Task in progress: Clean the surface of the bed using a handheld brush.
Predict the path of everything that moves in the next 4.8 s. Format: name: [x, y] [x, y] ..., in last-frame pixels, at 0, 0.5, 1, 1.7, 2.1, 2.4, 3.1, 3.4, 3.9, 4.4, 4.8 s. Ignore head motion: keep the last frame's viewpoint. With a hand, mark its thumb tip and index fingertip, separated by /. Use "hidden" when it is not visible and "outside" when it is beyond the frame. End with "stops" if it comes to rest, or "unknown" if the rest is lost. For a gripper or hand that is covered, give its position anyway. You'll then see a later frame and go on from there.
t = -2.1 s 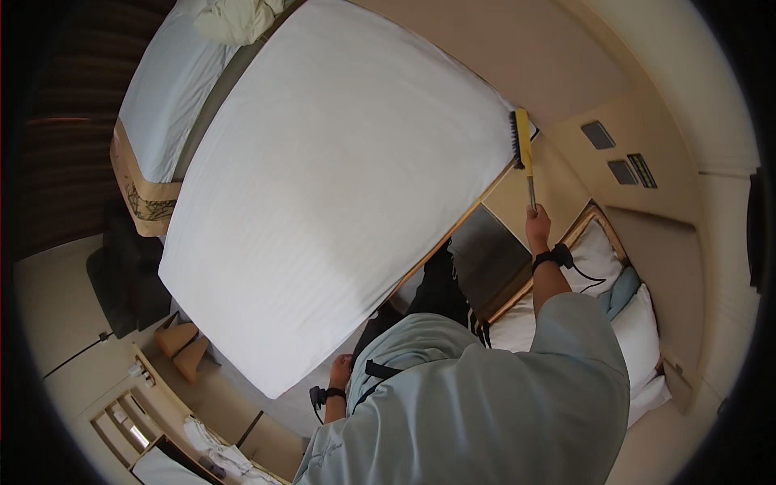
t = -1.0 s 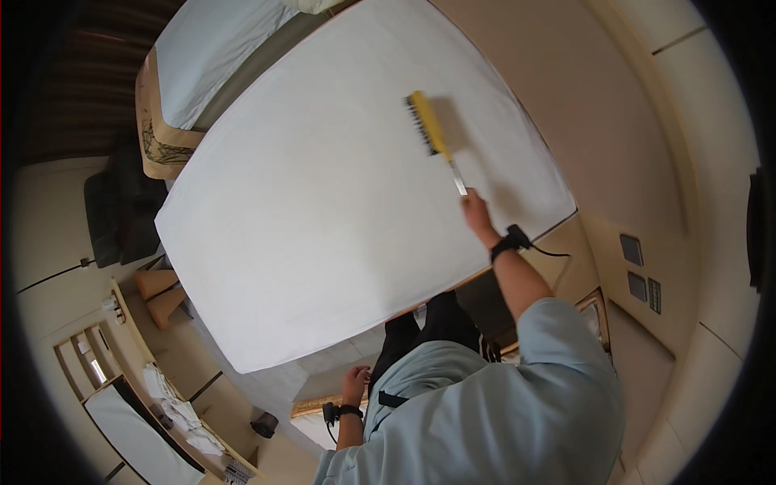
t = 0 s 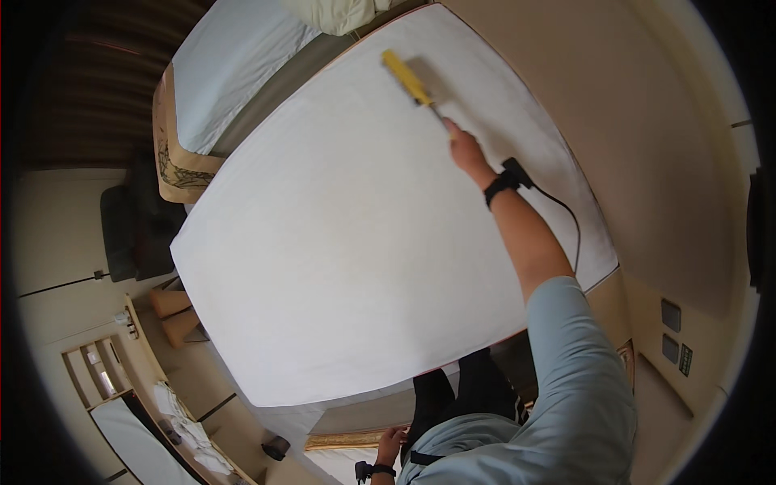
yellow handheld brush: [412, 85] [485, 65] [422, 201] [463, 269] [542, 265] [591, 262] [612, 286] [599, 282] [416, 340] [445, 305] [598, 279]
left hand: [401, 433]/[406, 431] [405, 441]/[410, 438] [392, 421]/[397, 419] [383, 411]/[387, 408] [377, 409]/[382, 406] [387, 408]/[392, 405] [388, 414]/[392, 412] [385, 420]/[390, 416] [355, 422]/[360, 420] [353, 441]/[357, 438] [380, 438]/[384, 434]
right hand: [457, 141]/[451, 120] [509, 120]/[506, 102] [469, 255]/[463, 236] [502, 327]/[498, 311] [548, 330]/[550, 314] [588, 335]/[595, 319] [605, 352]/[613, 334] [582, 359]/[593, 348] [451, 390]/[456, 381] [479, 354]/[483, 346] [583, 342]/[588, 336]

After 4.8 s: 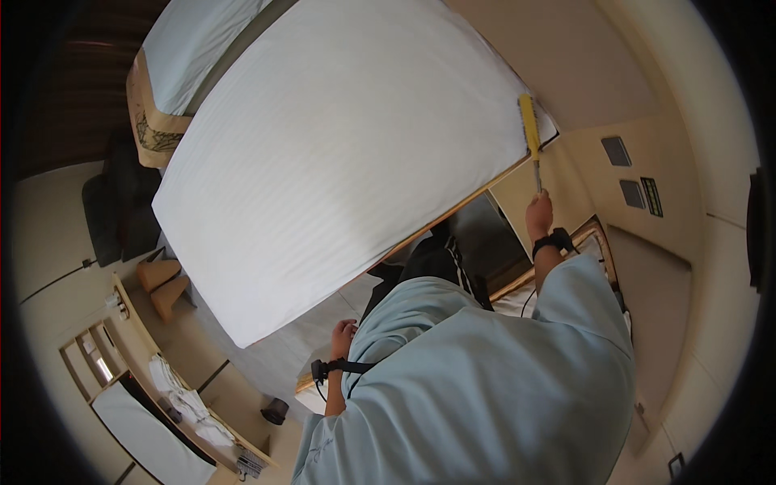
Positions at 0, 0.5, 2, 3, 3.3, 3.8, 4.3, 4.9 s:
yellow handheld brush: [531, 133] [366, 171] [341, 231] [286, 335] [248, 261] [270, 339] [227, 246] [234, 356]
left hand: [350, 326]/[355, 322] [362, 326]/[366, 322] [383, 372]/[386, 367] [392, 394]/[397, 391] [341, 394]/[343, 389] [356, 399]/[359, 396] [345, 395]/[349, 392] [320, 413]/[322, 409]
right hand: [535, 197]/[540, 193] [415, 203]/[417, 199] [396, 256]/[393, 249] [320, 324]/[314, 318] [288, 277]/[286, 274] [293, 322]/[289, 320] [258, 268]/[258, 262] [258, 355]/[253, 350]

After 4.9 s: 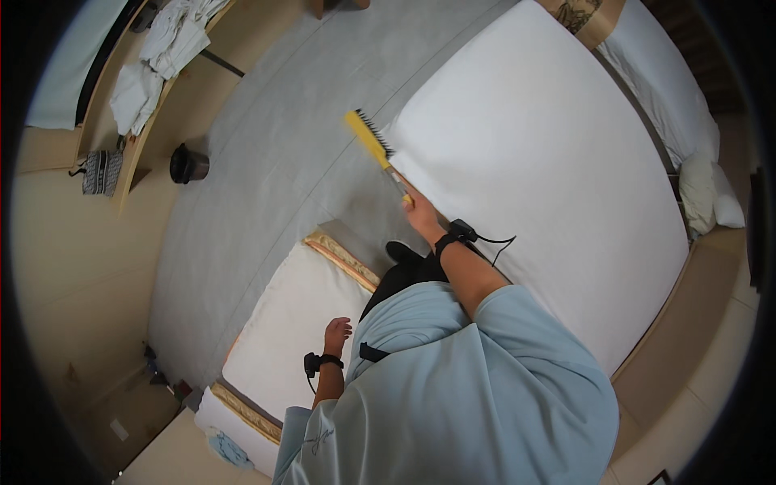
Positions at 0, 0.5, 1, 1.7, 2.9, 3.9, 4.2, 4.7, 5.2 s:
yellow handheld brush: [375, 145] [521, 150] [398, 78] [470, 95] [521, 16] [554, 24] [545, 71] [581, 35] [572, 58]
left hand: [344, 324]/[350, 322] [322, 289]/[327, 287] [269, 192]/[276, 194] [268, 75]/[271, 78] outside outside outside outside outside
right hand: [410, 203]/[411, 190] [490, 188]/[492, 188] [403, 135]/[410, 127] [424, 114]/[424, 117] [480, 21]/[485, 25] [513, 6]/[517, 13] [518, 43]/[516, 44] [545, 13]/[547, 20] [549, 30]/[547, 33]

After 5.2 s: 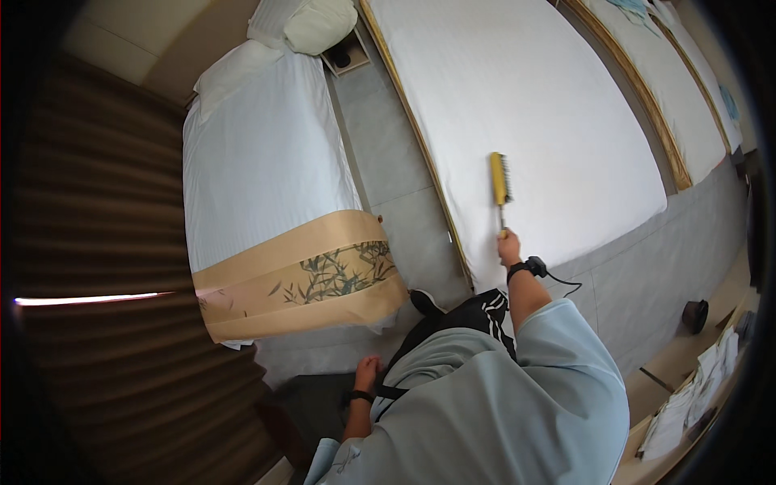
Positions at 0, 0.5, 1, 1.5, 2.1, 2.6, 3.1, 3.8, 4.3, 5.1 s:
yellow handheld brush: [500, 187] [447, 184] [484, 164] [474, 101] [369, 64] [470, 57] [373, 25] [442, 20] outside outside
left hand: [375, 360]/[380, 359] [357, 350]/[357, 345] [335, 284]/[340, 284] [325, 207]/[329, 210] [289, 135]/[294, 138] [292, 130]/[297, 132] [293, 66]/[297, 69] [309, 35]/[312, 38] [332, 10]/[333, 12] [338, 2]/[340, 5]
right hand: [499, 234]/[500, 232] [463, 236]/[466, 227] [464, 210]/[464, 210] [454, 143]/[460, 141] [377, 97]/[383, 95] [444, 77]/[444, 79] [376, 50]/[382, 49] [418, 38]/[420, 41] [412, 10]/[416, 11] [401, 13]/[406, 13]

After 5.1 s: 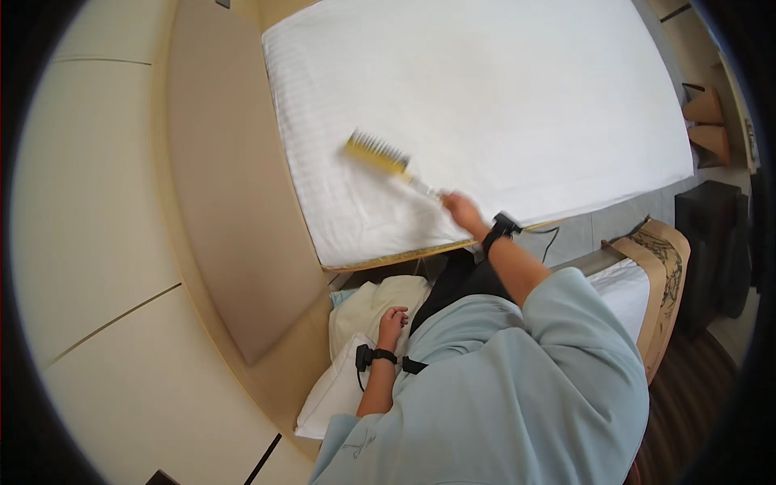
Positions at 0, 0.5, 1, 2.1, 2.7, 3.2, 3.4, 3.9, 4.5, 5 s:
yellow handheld brush: [386, 159] [396, 225] [491, 149] [535, 165] [421, 248] [600, 127] [510, 134] [465, 100] [342, 209] [426, 156]
left hand: [402, 314]/[407, 311] [428, 324]/[433, 322] [440, 319]/[445, 318] [408, 326]/[413, 324] [446, 315]/[450, 315] [457, 303]/[459, 303] [442, 305]/[445, 305] [399, 320]/[402, 319] [408, 321]/[411, 321] [410, 316]/[413, 317]
right hand: [447, 206]/[443, 197] [449, 249]/[446, 246] [516, 216]/[517, 211] [531, 225]/[527, 226] [458, 273]/[457, 272] [587, 172]/[584, 172] [522, 190]/[516, 196] [482, 167]/[480, 167] [399, 240]/[396, 231] [463, 215]/[463, 207]

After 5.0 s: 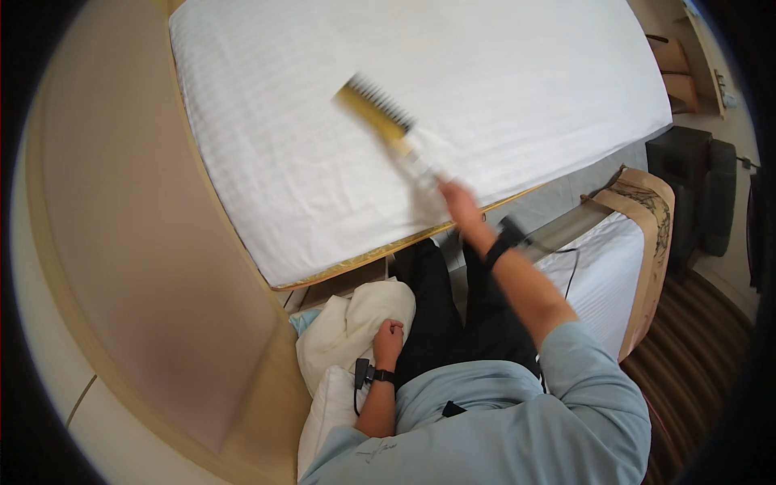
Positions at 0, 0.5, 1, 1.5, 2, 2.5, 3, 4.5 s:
yellow handheld brush: [382, 119] [414, 130] [350, 234] [563, 121] [453, 240] [598, 140] [621, 111] [652, 88]
left hand: [395, 328]/[399, 327] [391, 327]/[395, 327] [390, 326]/[393, 326] [414, 320]/[416, 320] [460, 303]/[459, 304] [499, 256]/[496, 261] [560, 198]/[561, 202] [658, 143]/[657, 147]
right hand: [443, 189]/[440, 179] [463, 221]/[461, 210] [417, 279]/[416, 275] [565, 199]/[559, 195] [482, 269]/[478, 268] [599, 207]/[590, 204] [631, 167]/[627, 167] [661, 124]/[657, 123]

